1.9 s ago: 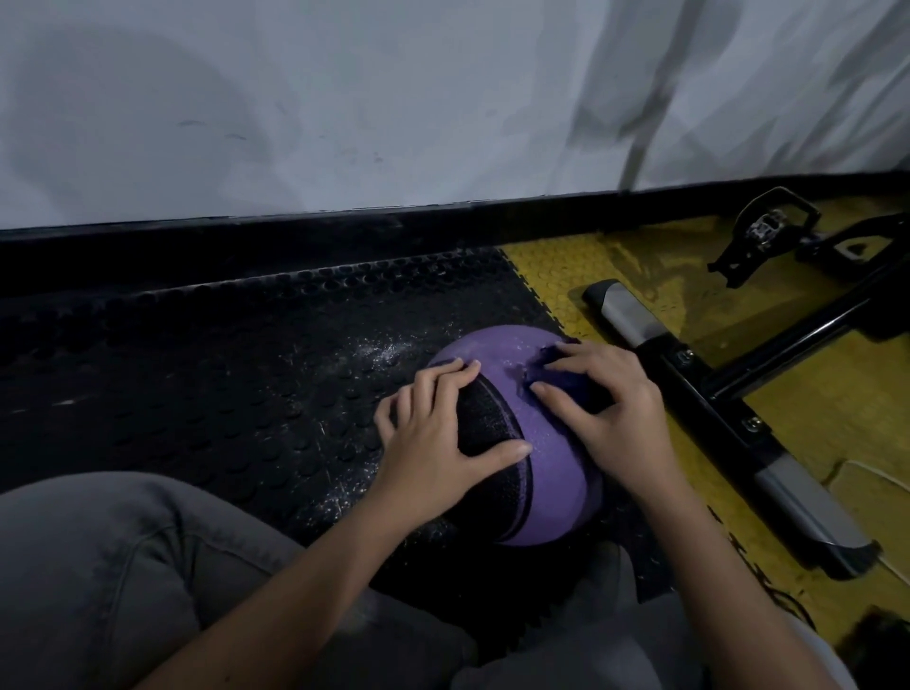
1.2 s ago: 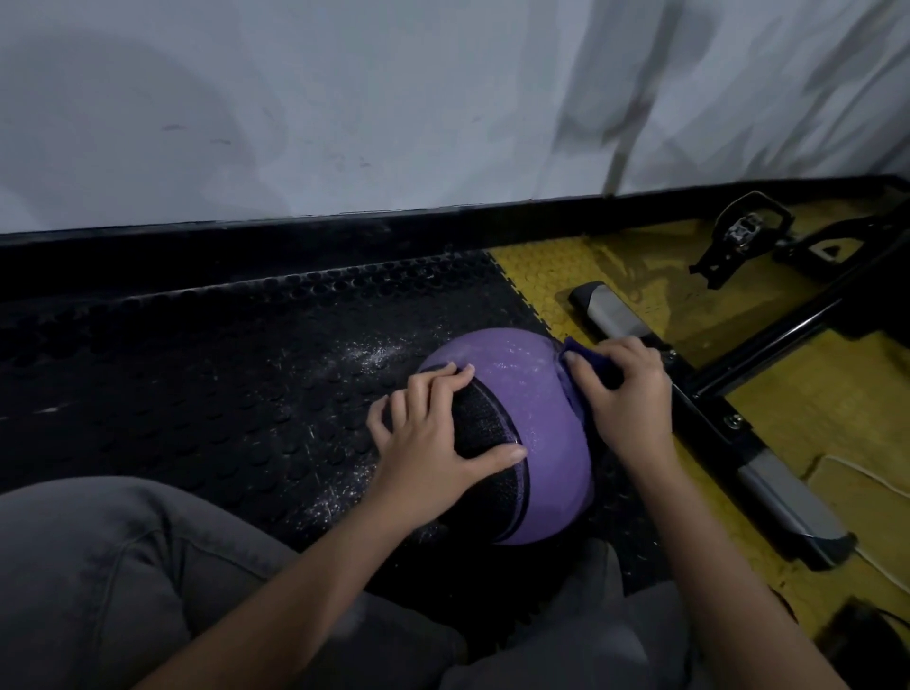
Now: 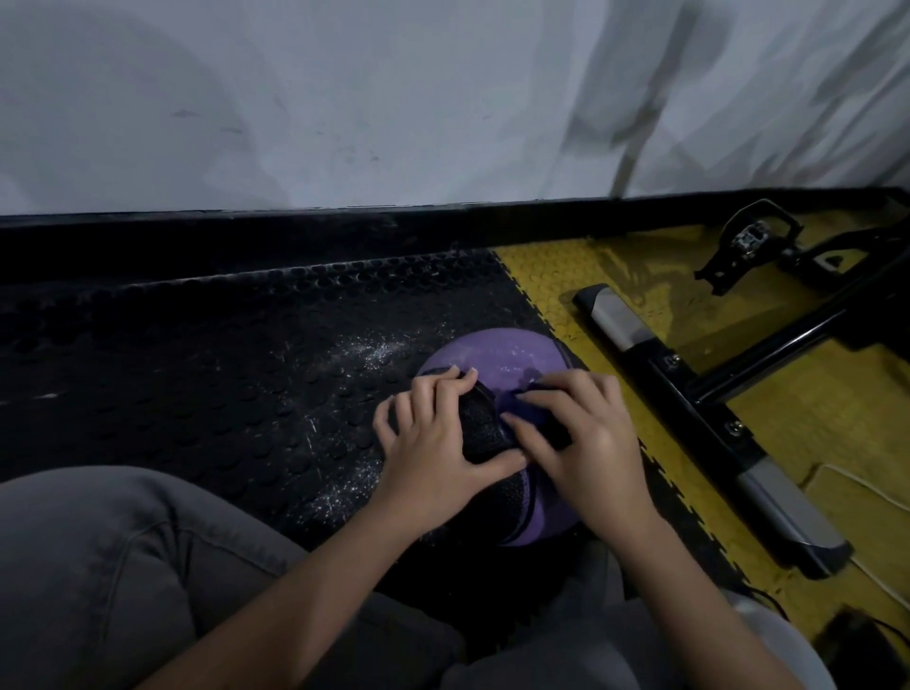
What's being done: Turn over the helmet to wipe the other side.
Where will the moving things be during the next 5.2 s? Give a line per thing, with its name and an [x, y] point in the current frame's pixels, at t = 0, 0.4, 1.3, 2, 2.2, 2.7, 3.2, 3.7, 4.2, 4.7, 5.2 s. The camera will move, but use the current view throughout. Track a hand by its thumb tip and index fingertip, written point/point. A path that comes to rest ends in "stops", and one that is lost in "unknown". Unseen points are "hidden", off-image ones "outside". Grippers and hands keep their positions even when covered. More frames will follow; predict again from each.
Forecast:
purple and black medicine ball: [502, 435] [501, 436] [506, 436] [509, 438] [531, 431] [550, 424] [529, 430] [515, 434] [515, 441] [521, 446] [527, 447]
dark blue cloth: [523, 407] [539, 376] [547, 362] [559, 371] [597, 362] [628, 368] [601, 362] [583, 355] [555, 361] [574, 357] [595, 363]
left hand: [531, 458]/[473, 365] [530, 458]/[469, 365] [531, 450]/[476, 384] [544, 465]/[500, 403] [527, 403]/[498, 333] [533, 344]/[525, 314] [539, 418]/[521, 331] [524, 440]/[503, 337] [527, 459]/[504, 342] [559, 472]/[521, 346] [570, 477]/[526, 346]
right hand: [505, 413]/[518, 395] [512, 375]/[524, 363] [516, 353]/[529, 348] [537, 367]/[547, 359] [574, 355]/[580, 354] [601, 355]/[608, 352] [579, 343]/[584, 349] [563, 338]/[571, 349] [524, 357]/[533, 355] [545, 347]/[559, 346] [572, 347]/[585, 350]

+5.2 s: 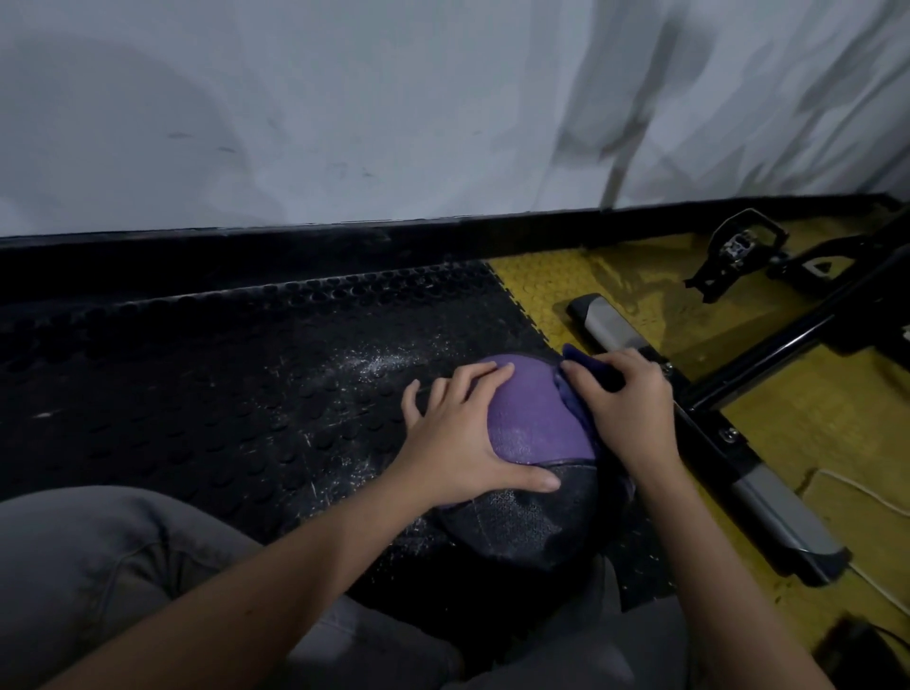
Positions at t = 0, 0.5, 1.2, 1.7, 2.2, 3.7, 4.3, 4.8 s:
purple and black medicine ball: [519, 460] [519, 456] [503, 450] [501, 441] [526, 426] [452, 397] [441, 401] [443, 402]
dark blue cloth: [586, 374] [586, 389] [562, 393] [555, 410] [616, 365] [544, 361] [484, 373] [502, 365]
left hand: [562, 488]/[517, 358] [559, 471]/[510, 353] [537, 454]/[488, 346] [532, 436]/[479, 342] [481, 363]/[475, 344] [402, 311]/[389, 277] [457, 407]/[451, 315] [459, 412]/[455, 319]
right hand: [563, 358]/[575, 361] [568, 378]/[583, 380] [538, 385]/[552, 379] [532, 402]/[548, 391] [601, 348]/[608, 353] [542, 341]/[536, 350] [497, 368]/[482, 351] [518, 357]/[496, 343]

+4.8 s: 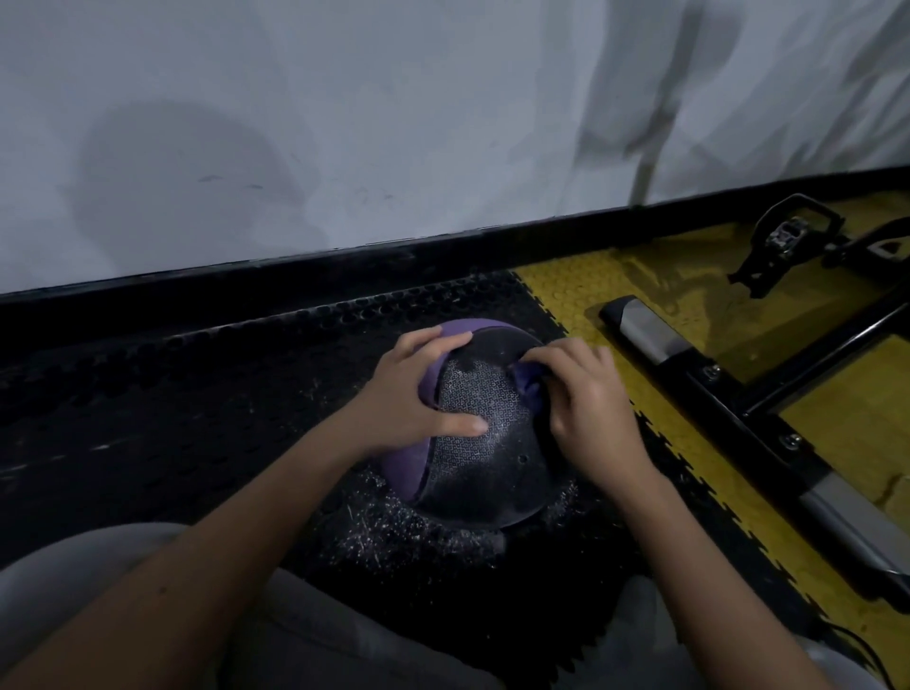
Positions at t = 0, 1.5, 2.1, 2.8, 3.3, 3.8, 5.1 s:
purple and black medicine ball: [471, 424] [472, 422] [473, 422] [493, 414] [484, 419] [493, 422] [477, 418]
dark blue cloth: [530, 381] [570, 381] [511, 373] [572, 365] [539, 363] [525, 364] [543, 379]
left hand: [487, 435]/[479, 337] [501, 434]/[487, 335] [503, 442]/[488, 331] [526, 425]/[491, 326] [506, 437]/[479, 336] [526, 439]/[494, 332] [498, 418]/[465, 329]
right hand: [547, 373]/[523, 359] [572, 375]/[563, 353] [527, 387]/[508, 355] [593, 368]/[567, 347] [562, 367]/[536, 349] [537, 381]/[514, 359] [566, 397]/[544, 375]

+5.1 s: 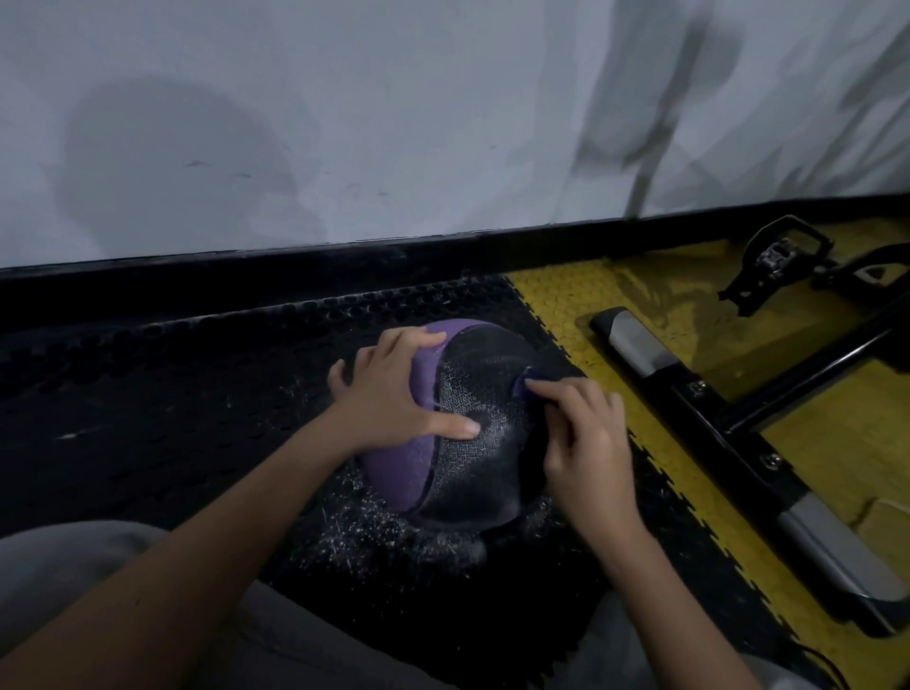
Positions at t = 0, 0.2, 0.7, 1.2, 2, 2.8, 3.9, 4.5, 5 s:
purple and black medicine ball: [458, 425] [454, 426] [456, 426] [458, 427] [459, 422] [465, 427] [478, 424] [476, 428] [480, 441]
dark blue cloth: [528, 388] [493, 413] [485, 419] [505, 411] [507, 412] [493, 389] [531, 353] [487, 391] [545, 379]
left hand: [479, 427]/[451, 333] [473, 428]/[445, 333] [465, 438]/[448, 330] [465, 441]/[446, 330] [472, 425]/[438, 324] [492, 443]/[452, 331] [524, 443]/[486, 331] [508, 450]/[481, 339] [512, 456]/[484, 336]
right hand: [549, 408]/[529, 385] [516, 444]/[493, 409] [498, 455]/[477, 418] [519, 433]/[504, 402] [525, 422]/[515, 395] [512, 410]/[492, 380] [544, 360]/[518, 346] [496, 406]/[475, 393] [561, 380]/[534, 366]

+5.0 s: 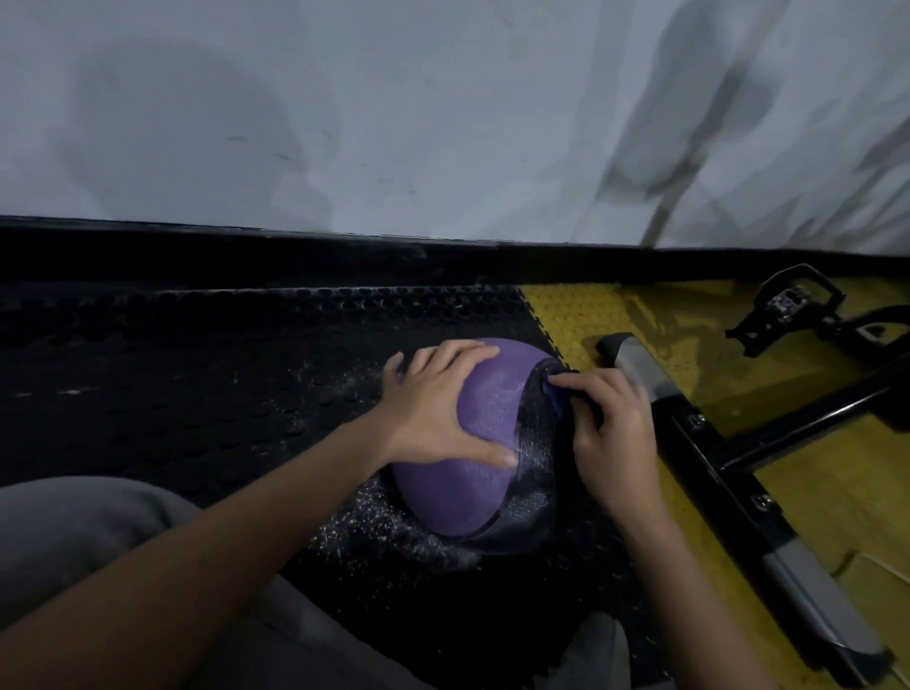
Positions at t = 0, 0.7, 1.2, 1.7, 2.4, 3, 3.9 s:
dark blue cloth: [559, 393] [533, 405] [576, 405] [581, 416] [547, 404] [573, 397] [536, 398]
left hand: [522, 464]/[504, 344] [510, 475]/[505, 364] [510, 476]/[498, 360] [486, 464]/[477, 352] [472, 426]/[471, 338] [492, 440]/[449, 358] [489, 428]/[495, 359]
right hand: [575, 396]/[550, 379] [547, 413]/[519, 401] [586, 408]/[562, 390] [592, 416]/[571, 394] [560, 417]/[546, 390] [582, 400]/[568, 378] [551, 410]/[536, 381]

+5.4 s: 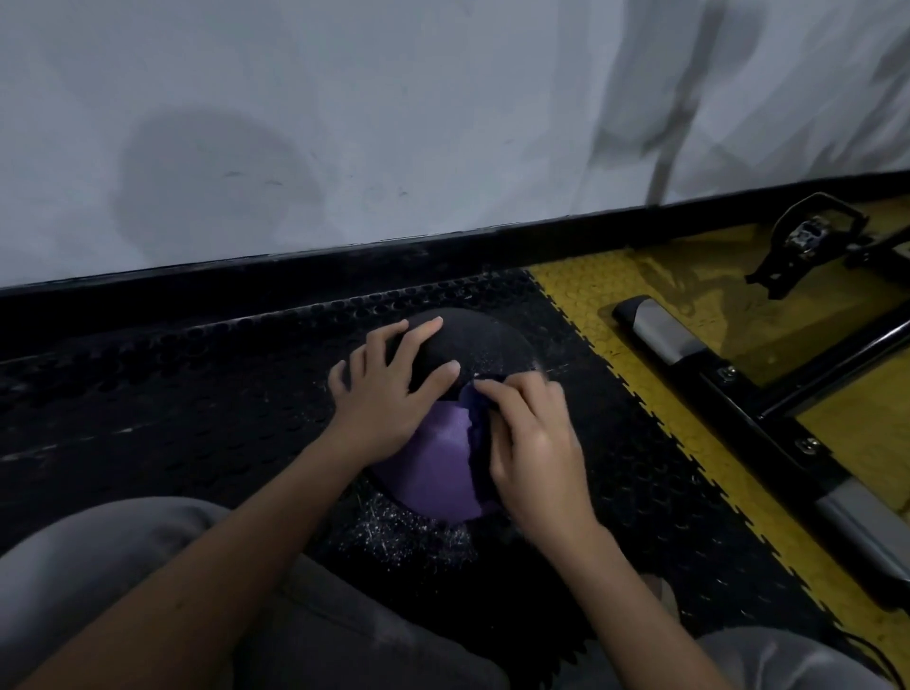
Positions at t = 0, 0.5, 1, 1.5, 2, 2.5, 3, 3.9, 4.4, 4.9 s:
dark blue cloth: [478, 400] [504, 385] [528, 389] [530, 386] [496, 381] [457, 387] [461, 384] [525, 374] [493, 384] [449, 402]
left hand: [452, 366]/[445, 318] [449, 355]/[438, 312] [446, 347]/[433, 308] [441, 338]/[424, 301] [446, 338]/[421, 302] [416, 324]/[418, 310] [426, 337]/[428, 322] [466, 421]/[431, 325] [479, 429]/[435, 324] [477, 433]/[423, 332]
right hand: [496, 403]/[484, 379] [521, 382]/[505, 365] [548, 396]/[533, 372] [542, 390]/[532, 367] [506, 397]/[492, 371] [467, 409]/[454, 383] [471, 399]/[459, 375] [535, 379]/[524, 360] [501, 386]/[485, 371] [467, 395]/[446, 386]

